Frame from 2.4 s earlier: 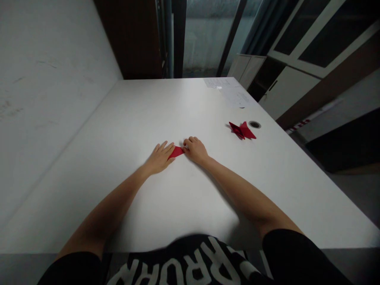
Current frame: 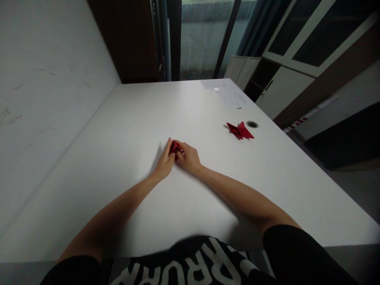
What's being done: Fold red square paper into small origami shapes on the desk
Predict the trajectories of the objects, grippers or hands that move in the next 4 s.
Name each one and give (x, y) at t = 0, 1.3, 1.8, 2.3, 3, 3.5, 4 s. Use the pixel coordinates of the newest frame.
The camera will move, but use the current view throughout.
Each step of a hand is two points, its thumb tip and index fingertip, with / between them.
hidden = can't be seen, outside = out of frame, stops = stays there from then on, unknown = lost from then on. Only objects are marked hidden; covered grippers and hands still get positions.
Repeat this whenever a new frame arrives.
red origami paper: (175, 149) (173, 153) (172, 153) (170, 152) (171, 152) (174, 160) (173, 174)
left hand: (174, 153)/(170, 138) (170, 152)/(171, 139) (171, 152)/(170, 141) (169, 153)/(169, 144) (167, 157)/(173, 149) (170, 150)/(170, 146) (171, 157)/(171, 158)
right hand: (178, 151)/(173, 141) (179, 153)/(171, 142) (178, 153)/(170, 141) (178, 154)/(169, 149) (180, 155)/(174, 153) (176, 152)/(178, 153) (183, 154)/(181, 153)

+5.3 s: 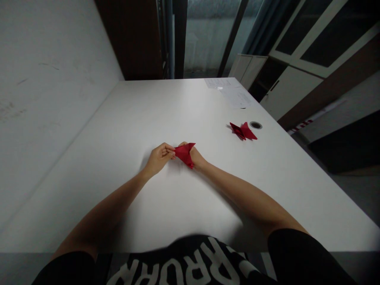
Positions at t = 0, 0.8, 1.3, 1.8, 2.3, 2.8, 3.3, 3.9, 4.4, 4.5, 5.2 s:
red origami paper: (185, 154) (187, 154) (182, 145) (180, 146) (184, 152) (176, 146) (181, 147) (180, 147) (176, 149) (175, 149) (178, 156)
left hand: (175, 153)/(174, 151) (174, 151)/(175, 150) (170, 147)/(169, 149) (171, 147)/(175, 146) (173, 148)/(175, 147) (166, 143)/(167, 142) (169, 144)/(170, 143) (170, 145)/(174, 147) (169, 145)/(172, 147) (169, 145)/(171, 147) (173, 148)/(174, 154)
right hand: (177, 151)/(180, 151) (176, 153)/(176, 156) (177, 149)/(181, 142) (181, 151)/(182, 140) (183, 149)/(189, 140) (181, 148)/(180, 148) (181, 144)/(178, 145) (183, 143)/(184, 144) (181, 148)/(179, 144) (180, 148)/(176, 149) (180, 145)/(179, 143)

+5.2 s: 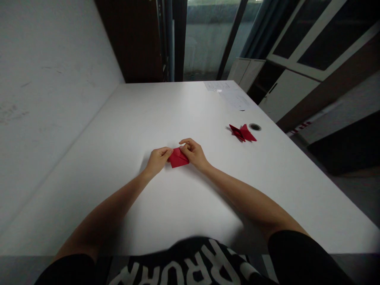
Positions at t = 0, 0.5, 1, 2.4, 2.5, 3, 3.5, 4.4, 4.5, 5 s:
red origami paper: (178, 158) (173, 150) (173, 155) (174, 148) (175, 149) (171, 151) (175, 151) (173, 153) stops
left hand: (174, 150)/(175, 155) (166, 145)/(167, 145) (169, 147)/(170, 149) (167, 146)/(167, 145) (169, 148)/(169, 147) (173, 153)/(170, 145) (174, 152)/(175, 148) (173, 149)/(174, 150) stops
right hand: (181, 147)/(180, 144) (179, 150)/(177, 145) (179, 156)/(173, 150) (177, 153)/(177, 152) (177, 152)/(177, 151) (177, 156)/(173, 156) (178, 152)/(177, 148) (179, 152)/(174, 150) (179, 151)/(174, 149) (179, 151)/(176, 151)

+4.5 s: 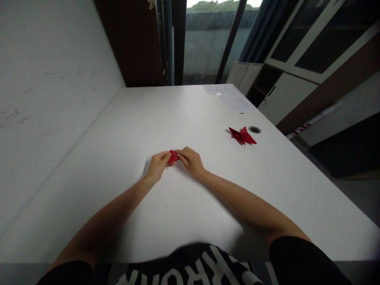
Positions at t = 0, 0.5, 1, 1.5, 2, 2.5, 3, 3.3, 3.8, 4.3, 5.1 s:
left hand: (172, 153)/(174, 154) (170, 151)/(173, 155) (169, 152)/(171, 155) (171, 153)/(172, 156) (171, 153)/(172, 158) (175, 156)/(175, 161) (175, 162)/(177, 154) (171, 157)/(173, 154) (172, 155)/(170, 149) (172, 155)/(173, 155) (172, 160)/(174, 162)
right hand: (178, 155)/(173, 153) (178, 154)/(176, 155) (179, 151)/(182, 157) (179, 151)/(183, 158) (176, 157)/(176, 159) (179, 160)/(177, 157) (180, 158)/(178, 156) (178, 156)/(178, 154) (177, 156)/(178, 150) (176, 158)/(177, 160) (178, 160)/(176, 163)

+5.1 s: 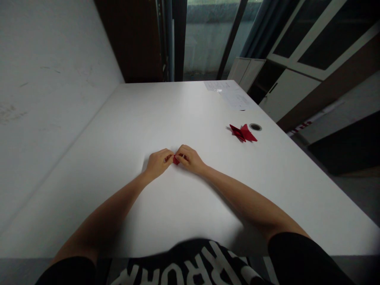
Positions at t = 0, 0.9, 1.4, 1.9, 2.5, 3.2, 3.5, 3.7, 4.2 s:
red origami paper: (176, 160) (173, 153) (176, 153) (178, 149) (174, 150) (175, 152) (176, 151) (177, 152) (178, 149)
left hand: (173, 157)/(175, 159) (162, 149)/(164, 149) (173, 155)/(175, 147) (169, 151)/(168, 150) (167, 150)/(166, 148) (172, 153)/(171, 152) (172, 154)/(172, 155) (174, 156)/(173, 155) (172, 153)/(170, 155)
right hand: (178, 157)/(176, 160) (183, 146)/(183, 149) (183, 147)/(182, 149) (188, 141)/(189, 144) (180, 149)/(181, 145) (178, 152)/(180, 155) (178, 154)/(180, 157) (177, 156)/(178, 158) (183, 151)/(185, 153)

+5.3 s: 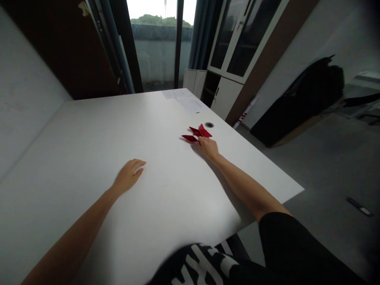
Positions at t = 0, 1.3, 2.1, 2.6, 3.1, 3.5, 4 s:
left hand: (142, 169)/(147, 164) (141, 183)/(137, 164) (141, 184)/(138, 165) (140, 183)/(139, 166) (140, 181)/(139, 167) (126, 175)/(122, 183) (132, 175)/(125, 182)
right hand: (197, 141)/(197, 143) (156, 177)/(152, 159) unknown

